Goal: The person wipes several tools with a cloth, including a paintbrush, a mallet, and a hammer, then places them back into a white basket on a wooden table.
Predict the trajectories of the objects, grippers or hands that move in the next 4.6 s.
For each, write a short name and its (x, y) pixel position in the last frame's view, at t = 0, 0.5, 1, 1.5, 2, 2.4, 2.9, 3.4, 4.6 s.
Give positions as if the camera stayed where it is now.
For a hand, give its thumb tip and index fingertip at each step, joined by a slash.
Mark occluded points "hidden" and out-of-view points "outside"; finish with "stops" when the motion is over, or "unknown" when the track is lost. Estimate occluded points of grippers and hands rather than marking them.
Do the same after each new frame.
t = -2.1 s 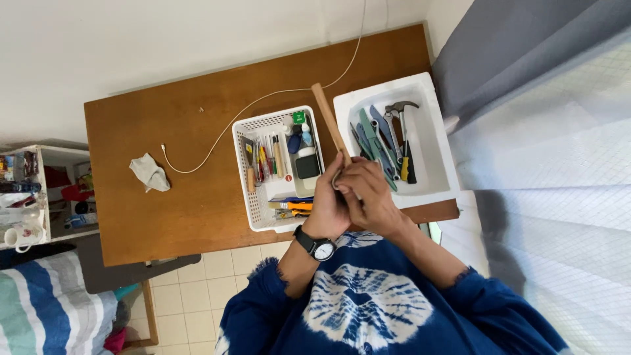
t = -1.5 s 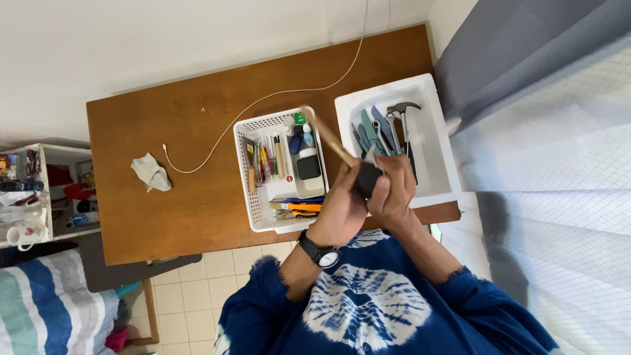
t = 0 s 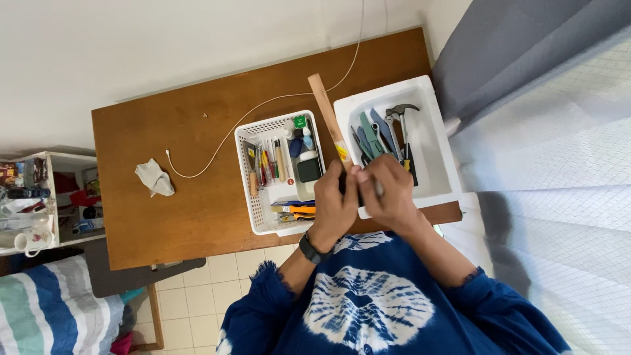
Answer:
black rubber mallet with wooden handle: (340, 148) (327, 158) (325, 154) (327, 160) (321, 158) (322, 148) (321, 156) (344, 144) (312, 158)
grey wiping cloth: (377, 185) (360, 177) (344, 168) (366, 159) (369, 153) (340, 176) (359, 172) (354, 191) (343, 183)
left hand: (357, 167)/(353, 180) (349, 167)/(345, 178) (335, 153)/(343, 168) (339, 158)/(342, 172) (349, 158)/(345, 171) (331, 152)/(344, 166) (335, 168)/(347, 169) (351, 156)/(361, 148) (318, 151)/(348, 151)
right hand: (363, 171)/(362, 178) (370, 152)/(373, 182) (347, 186)/(335, 178) (377, 162)/(365, 157) (380, 150)/(369, 148) (341, 190)/(335, 168) (376, 165)/(358, 155) (350, 187)/(350, 170) (358, 196)/(344, 181)

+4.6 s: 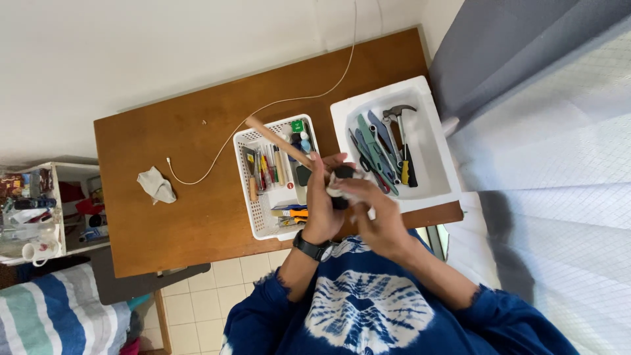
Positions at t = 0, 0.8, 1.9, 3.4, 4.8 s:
black rubber mallet with wooden handle: (308, 163) (369, 154) (390, 164) (365, 159) (352, 173)
grey wiping cloth: (338, 187) (359, 176) (388, 166) (362, 180) (420, 149)
left hand: (313, 156)/(343, 155) (385, 212)/(356, 157) (370, 205)/(354, 174) (313, 163)/(323, 160) (290, 177)/(303, 170)
right hand: (353, 200)/(339, 186) (362, 185)/(371, 181) (388, 155)/(390, 153) (350, 186)/(352, 202) (416, 139)/(397, 145)

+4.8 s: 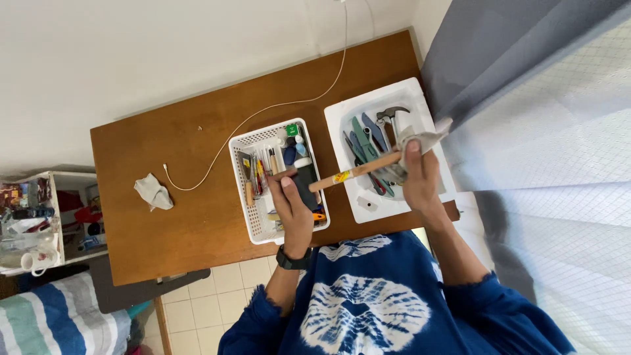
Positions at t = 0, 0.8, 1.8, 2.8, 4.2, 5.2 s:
black rubber mallet with wooden handle: (345, 176) (330, 174) (328, 168) (359, 179) (338, 190) (351, 180)
grey wiping cloth: (412, 150) (342, 166) (350, 182) (355, 162) (360, 171) (348, 158)
left hand: (283, 181)/(296, 174) (324, 175)/(338, 187) (331, 161)/(309, 140) (364, 195)/(357, 170) (321, 165)/(351, 190) (364, 185)/(344, 176)
right hand: (408, 140)/(390, 147) (345, 165)/(345, 181) (339, 188)/(345, 180) (354, 149)/(340, 151) (362, 179)/(360, 177) (363, 155)/(346, 158)

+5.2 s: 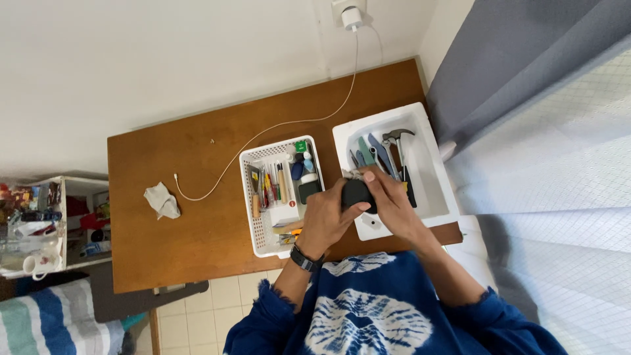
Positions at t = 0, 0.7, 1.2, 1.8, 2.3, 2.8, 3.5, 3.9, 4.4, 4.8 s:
black rubber mallet with wooden handle: (357, 196) (353, 173) (346, 171) (341, 163) (351, 165) (331, 170) (343, 158) (339, 163) (325, 174) (322, 185)
grey wiping cloth: (355, 175) (353, 174) (338, 197) (347, 200) (343, 188) (350, 184) (360, 178) (354, 174) (361, 189) (354, 191)
left hand: (370, 201)/(351, 193) (338, 181)/(343, 155) (321, 187)/(328, 157) (341, 174)/(334, 164) (324, 168)/(329, 175) (338, 170)/(351, 187) (326, 172)/(332, 173) (342, 190)/(334, 186) (333, 198)/(324, 204) (341, 206)/(346, 198)
right hand: (370, 173)/(353, 175) (360, 185)/(352, 159) (337, 204)/(329, 180) (333, 206)/(341, 177) (337, 190)/(337, 182) (346, 176)/(334, 189) (355, 179)/(347, 170) (359, 173)/(353, 170) (348, 185)/(356, 183) (347, 184)/(351, 190)

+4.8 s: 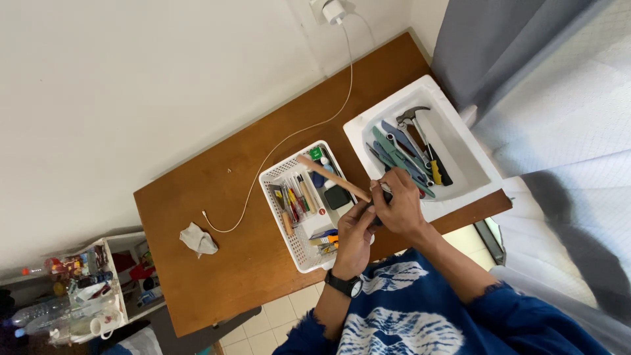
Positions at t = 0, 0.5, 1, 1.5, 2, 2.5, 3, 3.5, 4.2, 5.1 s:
black rubber mallet with wooden handle: (350, 188) (347, 196) (354, 194) (367, 182) (371, 192) (388, 192) (380, 204) (357, 239) (319, 232) (317, 232)
grey wiping cloth: (385, 186) (392, 188) (403, 165) (406, 165) (397, 169) (432, 195) (423, 176) stops
left hand: (375, 205)/(378, 195) (367, 204)/(371, 200) (379, 186)/(376, 179) (385, 174)/(386, 177) (392, 183)/(394, 181) (411, 183)/(410, 180) (397, 199)/(391, 195) (375, 235)/(374, 230) (296, 258)/(280, 252) (299, 255)/(291, 244)
right hand: (375, 180)/(382, 186) (361, 206)/(354, 193) (386, 172)/(405, 157) (416, 169)/(406, 143) (412, 173)/(401, 156) (432, 165)/(418, 176) (423, 177)/(417, 165) (386, 239)/(376, 217) (349, 230)/(340, 217) (350, 227)/(338, 216)

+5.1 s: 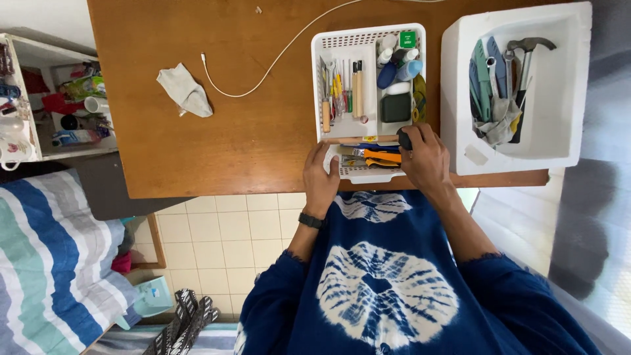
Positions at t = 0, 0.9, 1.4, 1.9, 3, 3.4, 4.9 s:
claw hammer with yellow and black grip: (523, 83) (523, 83) (523, 83) (523, 83) (523, 83) (523, 83) (544, 75)
left hand: (335, 157)/(328, 142) (350, 158)/(339, 141) (356, 155)/(346, 137) (357, 154)/(348, 137) (357, 159)/(352, 140) (372, 156)/(371, 140) (492, 141)/(493, 129)
right hand: (405, 147)/(404, 130) (404, 145)/(403, 128) (402, 140)/(400, 125) (402, 140)/(398, 124) (402, 144)/(400, 125) (428, 140)/(428, 129) (528, 70)/(536, 67)

